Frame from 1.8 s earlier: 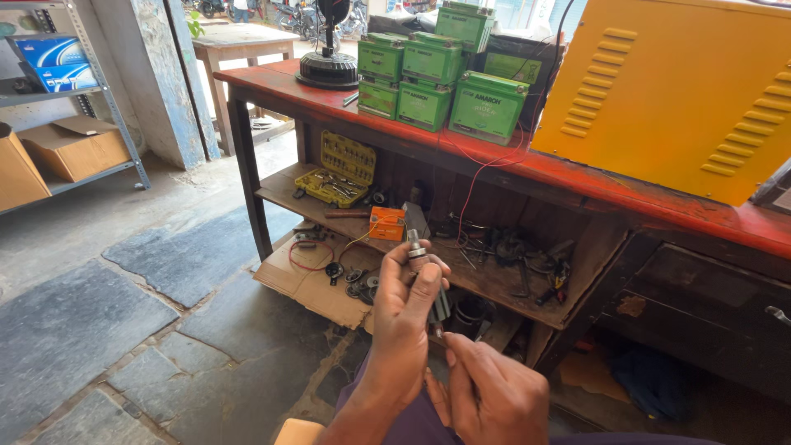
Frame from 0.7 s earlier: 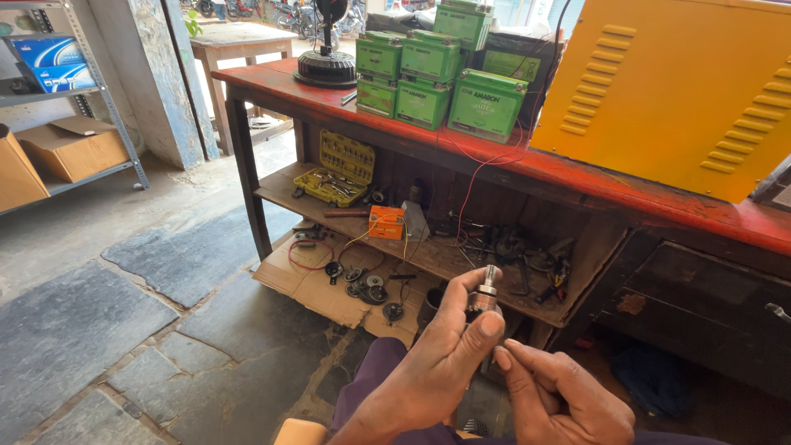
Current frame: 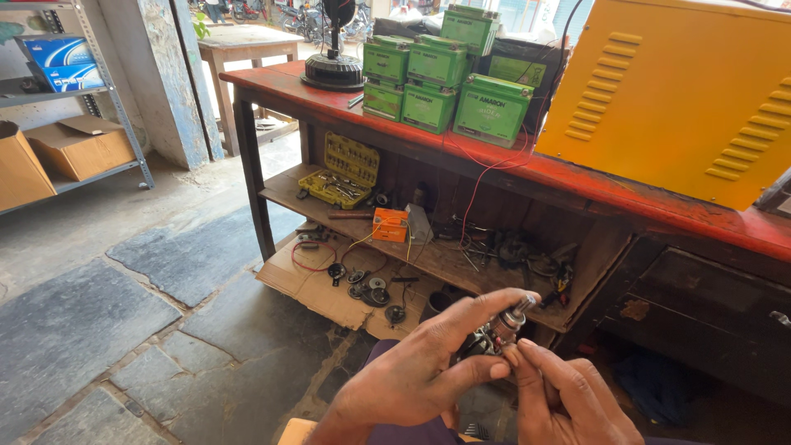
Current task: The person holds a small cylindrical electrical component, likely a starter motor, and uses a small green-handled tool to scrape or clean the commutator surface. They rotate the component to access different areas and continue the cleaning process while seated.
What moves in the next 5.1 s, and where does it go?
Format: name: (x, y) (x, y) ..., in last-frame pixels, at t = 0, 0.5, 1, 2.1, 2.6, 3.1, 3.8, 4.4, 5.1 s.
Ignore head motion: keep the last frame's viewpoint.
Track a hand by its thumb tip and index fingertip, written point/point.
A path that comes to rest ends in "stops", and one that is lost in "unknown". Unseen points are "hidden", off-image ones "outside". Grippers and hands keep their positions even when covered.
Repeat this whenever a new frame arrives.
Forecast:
small motor armature: (497, 334) (485, 334) (472, 338) (436, 310) (423, 307) (422, 296) (430, 284) (468, 307) (500, 325)
left hand: (510, 369)/(527, 286) (481, 353)/(501, 312) (452, 339)/(481, 339) (425, 298)/(450, 289) (413, 292)/(432, 282) (406, 286)/(422, 268) (441, 272)/(438, 249) (485, 303)/(478, 279) (504, 335)/(509, 305)
right hand: (521, 358)/(532, 344) (513, 356)/(529, 349) (495, 373)/(495, 352) (463, 357)/(458, 335) (449, 357)/(439, 338) (454, 353)/(447, 327) (465, 361)/(459, 340) (498, 355)/(505, 342) (522, 352)/(538, 340)

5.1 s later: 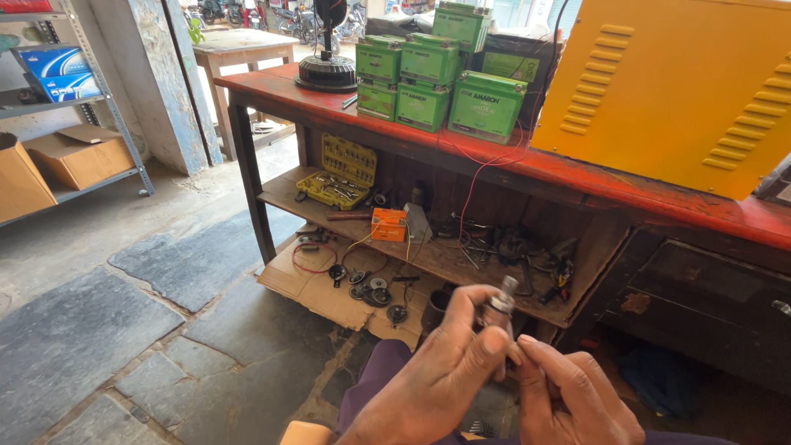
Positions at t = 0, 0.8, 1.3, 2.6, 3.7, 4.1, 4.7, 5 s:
small motor armature: (494, 324) (488, 336) (483, 341) (408, 303) (467, 309) (489, 320) (512, 340) (505, 338)
thin copper wire: (514, 336) (513, 346) (513, 353) hidden hidden hidden hidden hidden
left hand: (497, 334)/(504, 303) (482, 358)/(515, 327) (468, 363)/(501, 344) (379, 263)/(414, 273) (472, 295)/(477, 286) (486, 310)/(506, 301) (531, 374)/(527, 321) (527, 363)/(536, 304)
right hand: (519, 350)/(534, 337) (511, 364)/(532, 352) (522, 358)/(538, 351) (435, 364)/(433, 351) (489, 346)/(501, 331) (508, 347)/(519, 333) (537, 367)/(557, 353) (537, 361)/(559, 353)

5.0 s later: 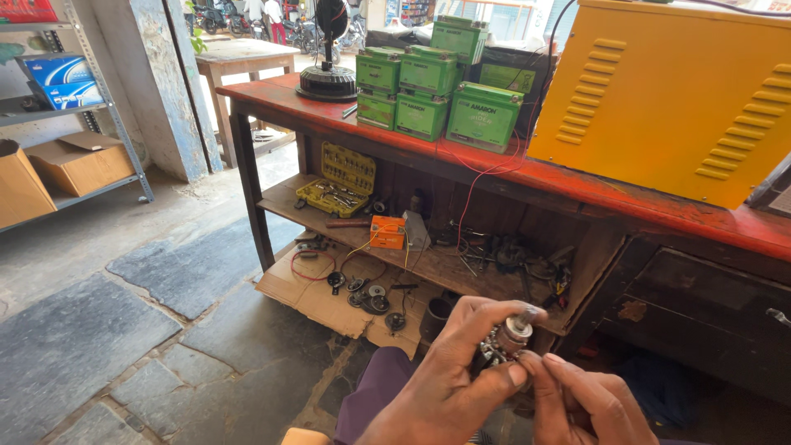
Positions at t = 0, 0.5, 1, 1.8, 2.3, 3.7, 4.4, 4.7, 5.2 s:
small motor armature: (503, 344) (481, 346) (461, 349) (446, 322) (445, 307) (473, 312) (498, 338) (500, 338) (499, 357)
thin copper wire: hidden (509, 362) (489, 365) hidden hidden hidden (518, 359) (517, 350) (521, 364)
left hand: (524, 369)/(534, 311) (476, 359)/(493, 326) (447, 367)/(474, 341) (432, 315)/(445, 302) (439, 301)/(447, 270) (496, 319)/(471, 269) (506, 355)/(500, 294) (519, 387)/(511, 289) (521, 406)/(522, 316)
right hand: (535, 368)/(558, 360) (517, 368)/(531, 357) (503, 368)/(513, 353) (477, 360)/(475, 342) (490, 359)/(486, 348) (506, 360)/(507, 350) (531, 362)/(542, 350) (529, 366)/(548, 349) (531, 369)/(548, 357)

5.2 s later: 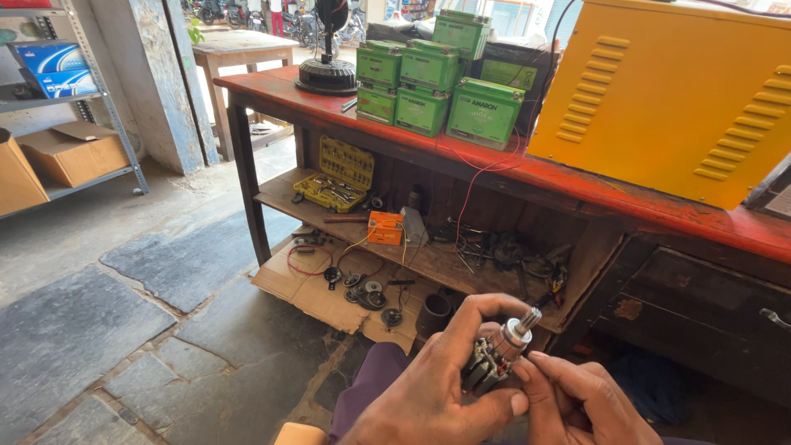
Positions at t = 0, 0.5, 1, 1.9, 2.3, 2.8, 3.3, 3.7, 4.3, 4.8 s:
small motor armature: (497, 354) (482, 376) (473, 336) (443, 309) (447, 301) (454, 302) (471, 310) (482, 318) (487, 325) (494, 335)
thin copper wire: (518, 360) (507, 355) (496, 351) hidden hidden hidden hidden hidden hidden hidden
left hand: (519, 403)/(520, 312) (499, 411)/(507, 351) (472, 350)/(496, 340) (433, 278)/(460, 285) (445, 276)/(458, 283) (446, 284)/(462, 271) (496, 318)/(473, 285) (501, 326)/(487, 295) (500, 326)/(495, 308) (501, 322)/(506, 324)
right hand: (527, 365)/(545, 353) (513, 376)/(515, 368) (504, 357)/(512, 349) (472, 361)/(474, 344) (471, 362)/(472, 343) (481, 366)/(481, 347) (484, 358)/(495, 352) (493, 364)/(508, 356) (502, 369)/(519, 356) (512, 357)/(522, 346)

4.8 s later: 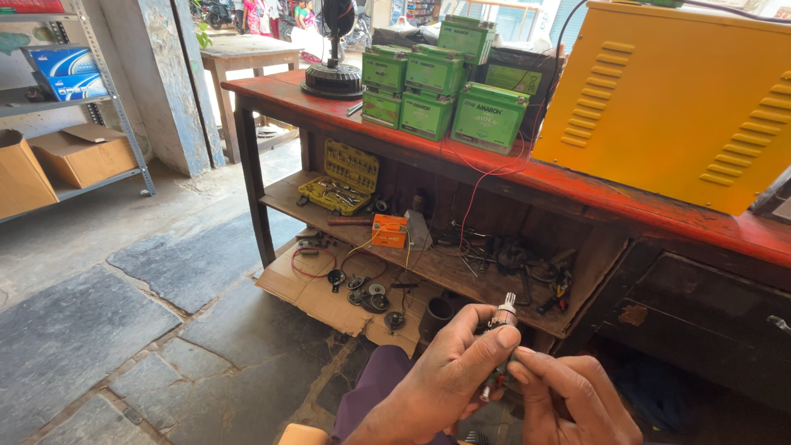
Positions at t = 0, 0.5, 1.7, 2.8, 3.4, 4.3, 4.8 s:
small motor armature: (498, 340) (507, 342) (504, 350) (489, 346) (483, 345) (500, 361) (495, 346)
left hand: (506, 326)/(511, 329) (518, 353)/(524, 321) (501, 380)/(530, 358) (485, 368)/(503, 343) (477, 366)/(493, 337) (503, 373)/(508, 358) (493, 359)/(498, 333)
right hand: (517, 362)/(527, 351) (531, 361)/(544, 350) (536, 372)/(554, 353) (525, 369)/(544, 356) (516, 373)/(532, 352) (529, 379)/(536, 372) (512, 383)/(517, 366)

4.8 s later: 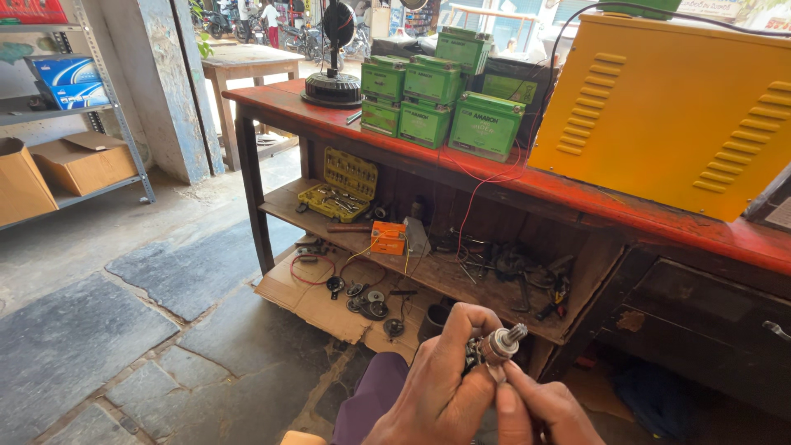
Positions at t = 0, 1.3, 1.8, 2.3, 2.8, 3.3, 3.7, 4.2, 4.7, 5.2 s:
small motor armature: (491, 350) (495, 347) (491, 344) (478, 329) (478, 333) (476, 333) (456, 319) (389, 328) (353, 370) (276, 439)
thin copper wire: hidden hidden (508, 359) (503, 345) (487, 351) (468, 350) (455, 349) (439, 349) (397, 391) outside
small thin green-handled tool: hidden hidden hidden hidden hidden hidden hidden hidden (581, 204) (372, 360)
left hand: (489, 363)/(494, 337) (490, 364)/(505, 342) (485, 355)/(488, 328) (477, 342)/(483, 323) (469, 352)/(479, 325) (470, 348)/(477, 326) (452, 336)/(466, 321) (388, 335)/(400, 324) (351, 376)/(362, 371) outside
right hand: (508, 387)/(513, 370) (510, 384)/(518, 357) (521, 365)/(532, 355) (524, 348)/(531, 340) (490, 357)/(500, 343) (492, 348)/(503, 343) (526, 308)/(531, 283) (552, 270)/(583, 224) (400, 419)/(411, 398) (391, 362)/(394, 364)

